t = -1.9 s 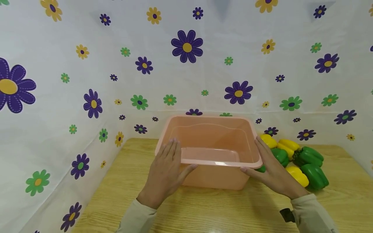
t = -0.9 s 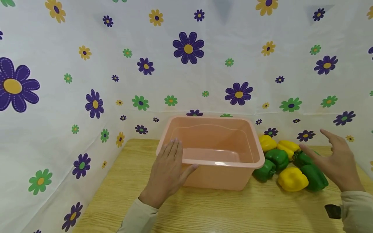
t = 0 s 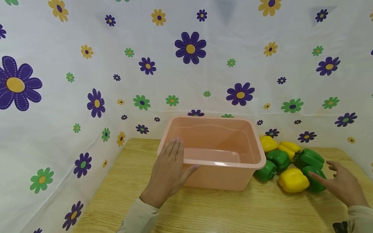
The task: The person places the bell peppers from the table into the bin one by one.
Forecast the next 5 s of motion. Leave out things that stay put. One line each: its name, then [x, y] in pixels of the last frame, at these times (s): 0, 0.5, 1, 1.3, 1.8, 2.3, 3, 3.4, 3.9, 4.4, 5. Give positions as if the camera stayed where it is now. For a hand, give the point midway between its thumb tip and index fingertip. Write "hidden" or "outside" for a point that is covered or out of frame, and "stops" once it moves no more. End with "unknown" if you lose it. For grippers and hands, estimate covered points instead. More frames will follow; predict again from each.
green bell pepper: [315, 179] [315, 179] [315, 177] [315, 177] [315, 177] [315, 177] [316, 178] [318, 178] [325, 171] [321, 158] [306, 142]
right hand: [305, 163] [303, 172] [302, 175] [303, 177] [303, 177] [302, 177] [302, 178] [304, 178] [311, 168] [307, 154] [292, 139]

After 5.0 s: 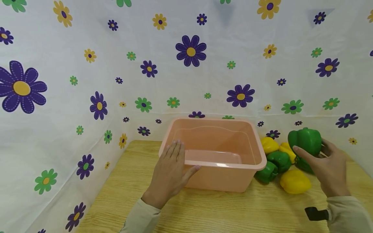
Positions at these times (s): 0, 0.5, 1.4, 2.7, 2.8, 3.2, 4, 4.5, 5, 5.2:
green bell pepper: [305, 142] [294, 135] [273, 133] [263, 138] [263, 138] [263, 137] [262, 138] [260, 140] stops
right hand: [292, 140] [280, 134] [261, 132] [253, 136] [253, 136] [252, 137] [250, 137] stops

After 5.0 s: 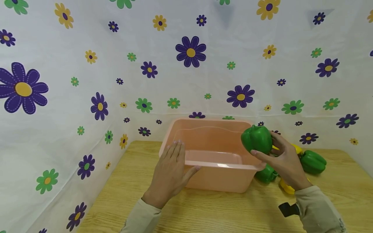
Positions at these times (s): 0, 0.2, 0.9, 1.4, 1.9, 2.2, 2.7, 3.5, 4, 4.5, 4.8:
green bell pepper: [257, 140] [257, 140] [255, 142] [251, 143] [216, 162] [216, 162] hidden hidden hidden hidden hidden
right hand: [248, 139] [248, 139] [247, 139] [246, 140] [246, 140] [246, 140] [247, 139] [273, 138] [278, 149] [283, 160] [282, 165]

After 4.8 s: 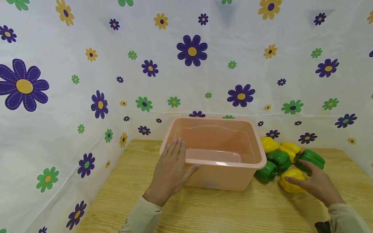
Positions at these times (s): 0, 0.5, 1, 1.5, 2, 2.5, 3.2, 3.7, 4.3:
yellow bell pepper: [293, 181] [292, 179] [292, 178] [293, 179] [294, 178] [294, 178] [298, 170] [300, 157] [293, 144]
right hand: [282, 164] [278, 170] [277, 171] [277, 172] [277, 171] [278, 171] [283, 162] [282, 149] [280, 137]

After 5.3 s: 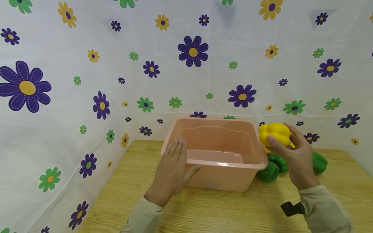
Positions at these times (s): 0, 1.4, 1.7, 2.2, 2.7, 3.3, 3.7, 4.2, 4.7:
yellow bell pepper: [274, 136] [265, 137] [264, 138] [263, 139] [262, 139] [261, 139] [261, 139] [258, 139] [256, 139]
right hand: [265, 130] [255, 132] [254, 132] [253, 133] stops

